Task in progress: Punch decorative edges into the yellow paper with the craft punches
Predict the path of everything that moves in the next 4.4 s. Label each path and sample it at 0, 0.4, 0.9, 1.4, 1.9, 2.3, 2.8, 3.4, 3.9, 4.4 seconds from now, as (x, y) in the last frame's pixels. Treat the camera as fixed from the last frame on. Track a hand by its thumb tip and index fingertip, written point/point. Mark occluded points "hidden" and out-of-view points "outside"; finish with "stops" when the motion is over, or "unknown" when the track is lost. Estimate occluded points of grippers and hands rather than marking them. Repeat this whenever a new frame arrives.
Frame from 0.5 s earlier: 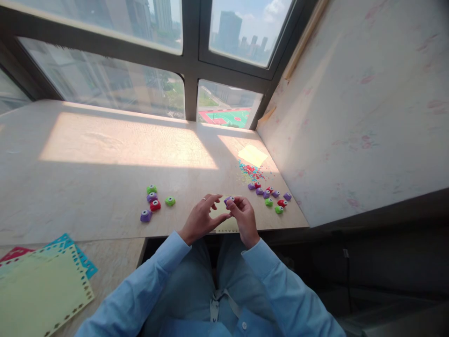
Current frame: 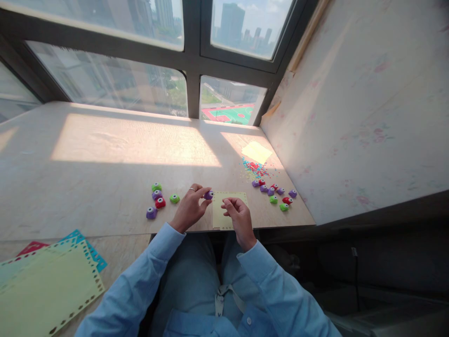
yellow paper with punched edges: (224, 212) (224, 212) (224, 212) (235, 209) (235, 210) (235, 211) (235, 211) (235, 208) stops
left hand: (209, 199)/(212, 190) (196, 204)/(208, 197) (210, 203)/(216, 193) (231, 231)/(235, 222) (232, 230)/(235, 222) (232, 230)/(235, 222) (235, 233)/(235, 221) (201, 202)/(205, 194) (196, 201)/(206, 198) (196, 200)/(207, 197)
right hand: (226, 200)/(225, 202) (248, 204)/(246, 206) (256, 227)/(259, 222) (258, 227)/(261, 223) (261, 222)/(263, 220) (257, 222)/(257, 221) (243, 205)/(243, 204) (244, 201)/(244, 201) (240, 200)/(239, 200) (240, 200)/(238, 200)

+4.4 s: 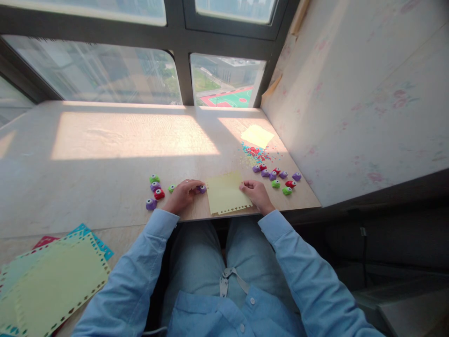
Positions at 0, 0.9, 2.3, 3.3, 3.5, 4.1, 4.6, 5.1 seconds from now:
left hand: (194, 190)/(205, 186) (194, 190)/(205, 186) (204, 192)/(205, 185) stops
right hand: (239, 187)/(238, 186) (239, 187)/(238, 186) (237, 187)/(236, 185) (236, 184)/(236, 185) (237, 184)/(237, 186) (237, 185)/(238, 186) (236, 186)/(237, 186) (246, 183)/(245, 179)

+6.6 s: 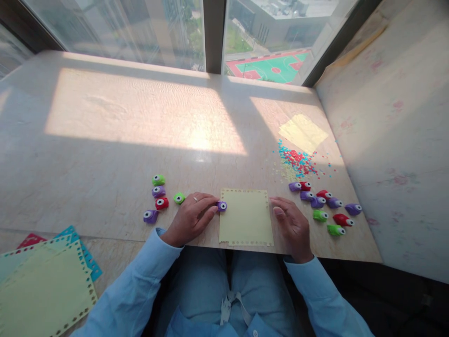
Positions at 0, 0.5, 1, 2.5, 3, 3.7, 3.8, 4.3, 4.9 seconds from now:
purple craft punch: (222, 206) (221, 209) (222, 208) (220, 200) (219, 204) (217, 202) (216, 202) (213, 209) (199, 214)
left hand: (215, 209)/(221, 201) (216, 204)/(221, 201) (230, 195)/(216, 202) (227, 195)/(216, 194) (233, 196)/(215, 201) (221, 190)/(220, 197) (217, 191)/(219, 196) (212, 199)/(212, 204) (205, 208)/(197, 199)
right hand: (277, 209)/(271, 203) (278, 207)/(271, 203) (280, 208)/(271, 203) (274, 213)/(265, 209) (258, 212)/(254, 203) (267, 206)/(256, 200) stops

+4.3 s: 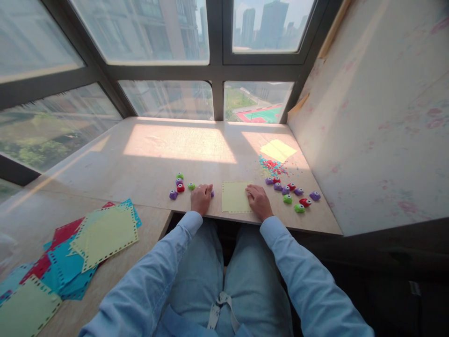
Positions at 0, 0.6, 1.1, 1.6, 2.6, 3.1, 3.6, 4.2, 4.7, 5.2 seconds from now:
purple craft punch: (212, 194) (202, 194) hidden hidden (187, 190) stops
left hand: (211, 185)/(211, 192) (206, 188)/(202, 185) (191, 192)/(192, 187) (194, 195)/(194, 195) stops
right hand: (248, 193)/(244, 190) (248, 192)/(244, 190) (248, 192)/(244, 190) (241, 191)/(241, 189) (220, 191)/(221, 194) (225, 184)/(228, 186) (265, 173)/(267, 175) (279, 171)/(280, 174) (273, 185)/(269, 180) (267, 184)/(263, 181)

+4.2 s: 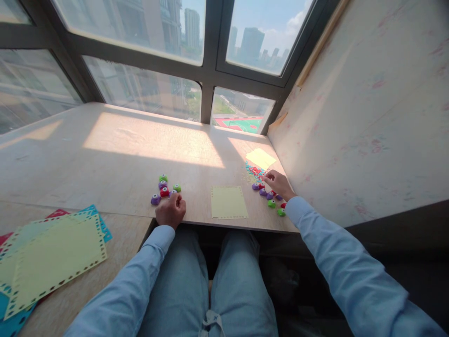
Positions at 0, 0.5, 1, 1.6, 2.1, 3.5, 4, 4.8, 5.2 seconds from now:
purple craft punch: (255, 187) (255, 187) (253, 190) (248, 193) (248, 192) (252, 189) stops
purple craft punch: (263, 193) hidden hidden hidden hidden hidden (263, 191) (258, 195) (250, 198)
left hand: (179, 200)/(179, 200) (179, 199)/(179, 200) (179, 199)/(179, 200) (181, 200)/(181, 199) (233, 208)/(227, 189) stops
right hand: (265, 178)/(266, 180) (259, 191)/(255, 186) (254, 190)/(250, 187) (247, 196)/(245, 191) (247, 194)/(245, 190) (258, 192)/(254, 187) (262, 195)/(262, 186) (259, 199)/(257, 195) (252, 200)/(247, 194)

